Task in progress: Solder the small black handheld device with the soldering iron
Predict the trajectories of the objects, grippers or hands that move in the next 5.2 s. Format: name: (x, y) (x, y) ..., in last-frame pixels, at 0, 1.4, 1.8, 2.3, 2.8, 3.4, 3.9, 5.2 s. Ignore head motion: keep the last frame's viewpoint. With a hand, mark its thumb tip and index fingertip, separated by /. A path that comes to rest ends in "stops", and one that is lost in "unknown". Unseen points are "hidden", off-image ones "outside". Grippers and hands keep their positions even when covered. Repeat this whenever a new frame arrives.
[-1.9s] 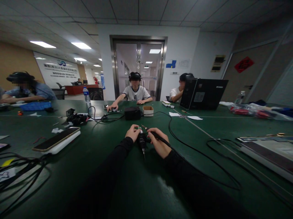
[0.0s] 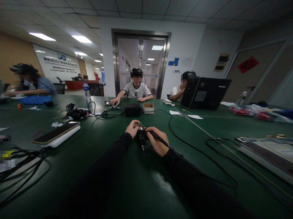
left hand: (138, 128)/(140, 123) (138, 128)/(139, 123) (139, 128)/(140, 123) (139, 128)/(140, 123) (138, 128)/(140, 125) (138, 127)/(140, 125) (139, 128)/(140, 126) (144, 141)/(141, 129)

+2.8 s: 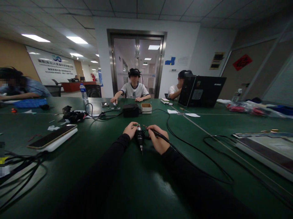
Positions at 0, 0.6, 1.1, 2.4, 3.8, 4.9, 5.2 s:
left hand: (136, 128)/(138, 125) (136, 127)/(138, 125) (137, 128)/(138, 126) (143, 141)/(139, 129) unknown

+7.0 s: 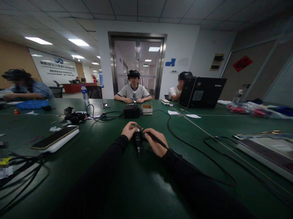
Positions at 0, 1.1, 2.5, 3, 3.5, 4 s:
left hand: (137, 129)/(136, 125) (137, 128)/(137, 125) (137, 129)/(136, 125) (137, 128)/(136, 125) (134, 128)/(135, 129) (142, 142)/(138, 130)

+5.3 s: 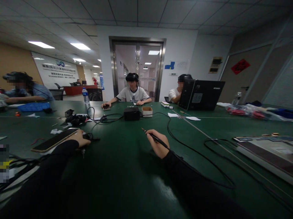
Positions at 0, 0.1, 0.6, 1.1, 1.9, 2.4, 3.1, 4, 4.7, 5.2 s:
small black electric screwdriver: (96, 141) (93, 141) (132, 141) (137, 141) stops

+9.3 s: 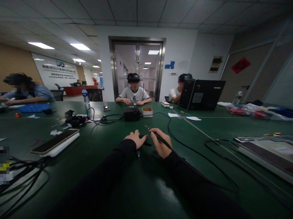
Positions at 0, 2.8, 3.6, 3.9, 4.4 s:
small black electric screwdriver: (138, 144) (84, 137) stops
left hand: (148, 136)/(139, 133) (90, 132)/(87, 130) unknown

